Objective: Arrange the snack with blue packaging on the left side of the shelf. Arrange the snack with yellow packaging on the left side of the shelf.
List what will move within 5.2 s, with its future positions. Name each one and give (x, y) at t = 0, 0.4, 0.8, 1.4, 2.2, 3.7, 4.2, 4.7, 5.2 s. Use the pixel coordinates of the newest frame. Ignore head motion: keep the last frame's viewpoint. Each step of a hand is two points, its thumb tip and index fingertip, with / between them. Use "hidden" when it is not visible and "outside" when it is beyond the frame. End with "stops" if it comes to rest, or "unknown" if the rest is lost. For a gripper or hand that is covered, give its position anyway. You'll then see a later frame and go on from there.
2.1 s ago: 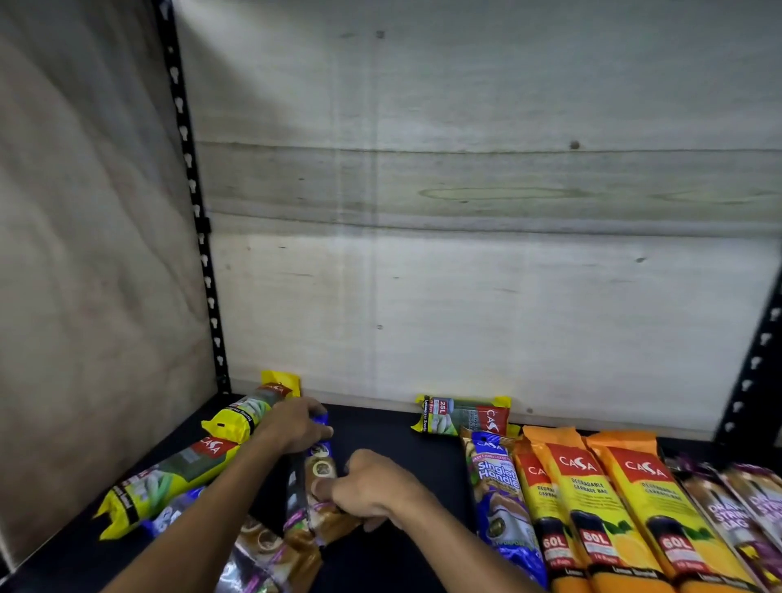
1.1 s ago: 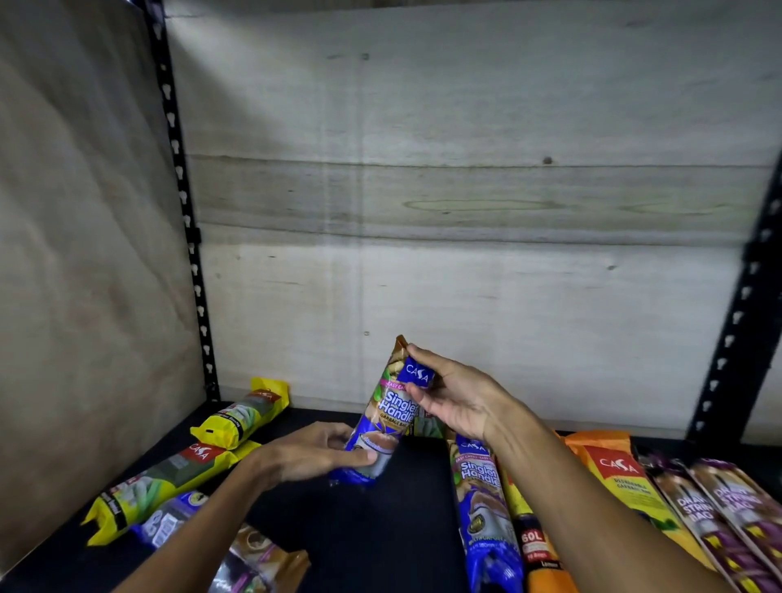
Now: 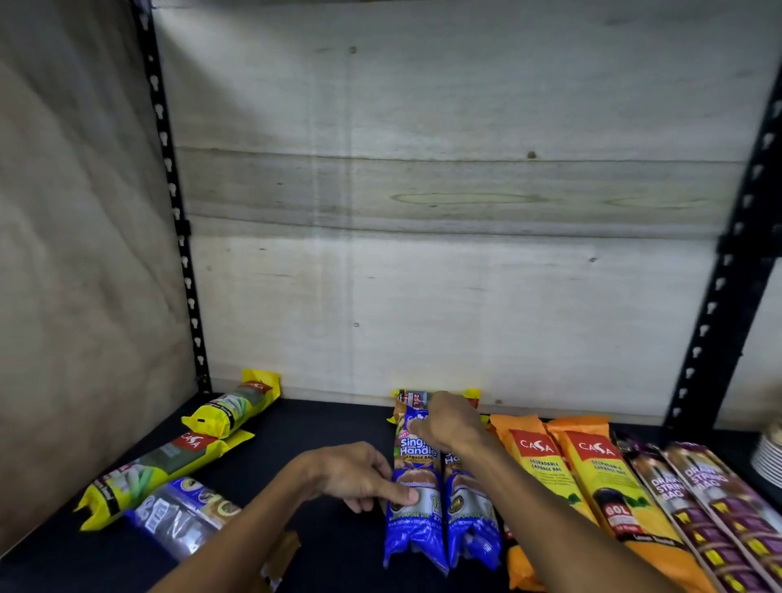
blue and brown CASA pack: (202, 523) (202, 523) (208, 565) (282, 505) (393, 413) (442, 482) stops
yellow and green CASA pack: (425, 400) (425, 400) (425, 400) (425, 400) (425, 400) (425, 400) (425, 400) (439, 396) (424, 372)
left hand: (420, 492)/(403, 493) (381, 480)/(348, 491) (261, 485)/(199, 463) (300, 452)/(286, 419) (352, 364)/(341, 358) (437, 464)/(426, 439) (400, 395)/(392, 404) (402, 365)/(406, 393) (392, 363)/(390, 361)
right hand: (410, 422)/(432, 420) (410, 443)/(431, 410) (408, 449)/(428, 429) (411, 437)/(429, 443) (423, 410)/(432, 399) (440, 412)/(461, 403) (475, 371)/(482, 399) (475, 380)/(474, 401) (450, 359)/(451, 357)

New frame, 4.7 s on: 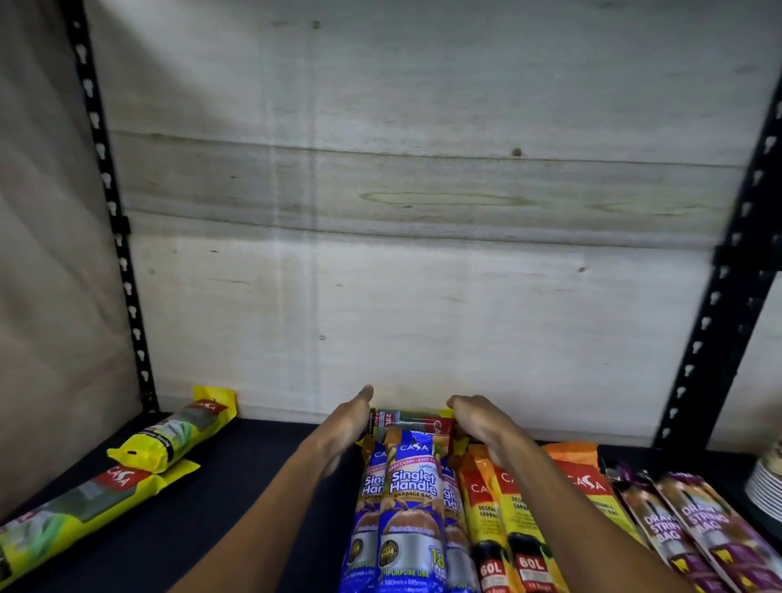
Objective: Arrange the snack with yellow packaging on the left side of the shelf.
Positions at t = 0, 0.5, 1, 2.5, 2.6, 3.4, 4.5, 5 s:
yellow and green CASA pack: (411, 423) (394, 394) (318, 470) (323, 527) stops
yellow and green CASA pack: (177, 430) (177, 430) (177, 430) (183, 418) (200, 409) (245, 498) (195, 575) (195, 575)
yellow and green CASA pack: (73, 514) (73, 514) (73, 514) (73, 514) (73, 514) (73, 514) (90, 501) (248, 438)
left hand: (371, 384)/(376, 415) (359, 383)/(358, 380) (294, 512)/(293, 505) (186, 430)/(162, 416) (201, 431)/(179, 410) (254, 507)/(246, 484) (112, 509)/(104, 456) (276, 448)/(250, 401)
right hand: (452, 401)/(450, 425) (424, 379)/(426, 376) (328, 436)/(346, 406) (307, 460)/(329, 434) (296, 420)/(319, 418) (274, 427)/(297, 431) (276, 420)/(299, 406) (279, 394)/(283, 408)

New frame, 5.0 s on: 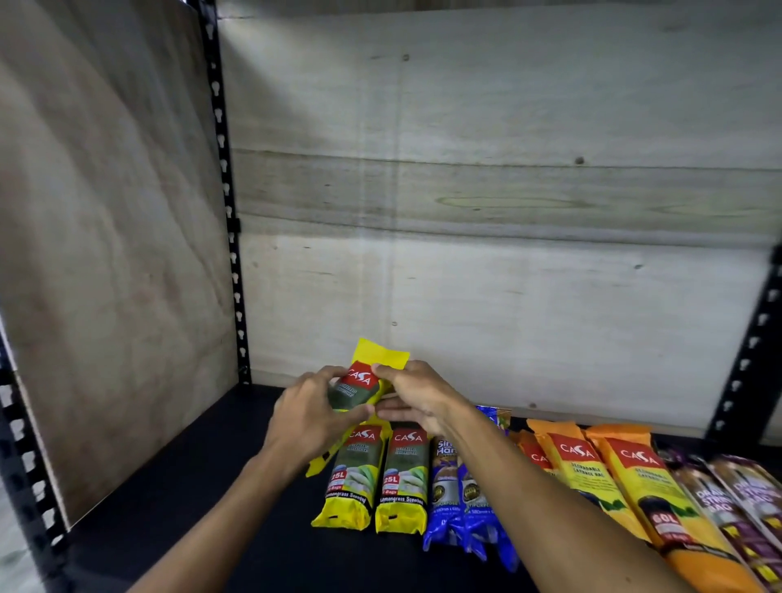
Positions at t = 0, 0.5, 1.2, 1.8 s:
yellow and green CASA pack: (348, 399) (386, 432) (383, 449) (387, 452)
left hand: (376, 405)/(349, 369) (380, 435)/(374, 423) (371, 425)/(363, 435) (386, 412)/(372, 424)
right hand: (371, 365)/(371, 378) (395, 384)/(396, 395) (389, 403)/(408, 408) (402, 397)/(425, 400)

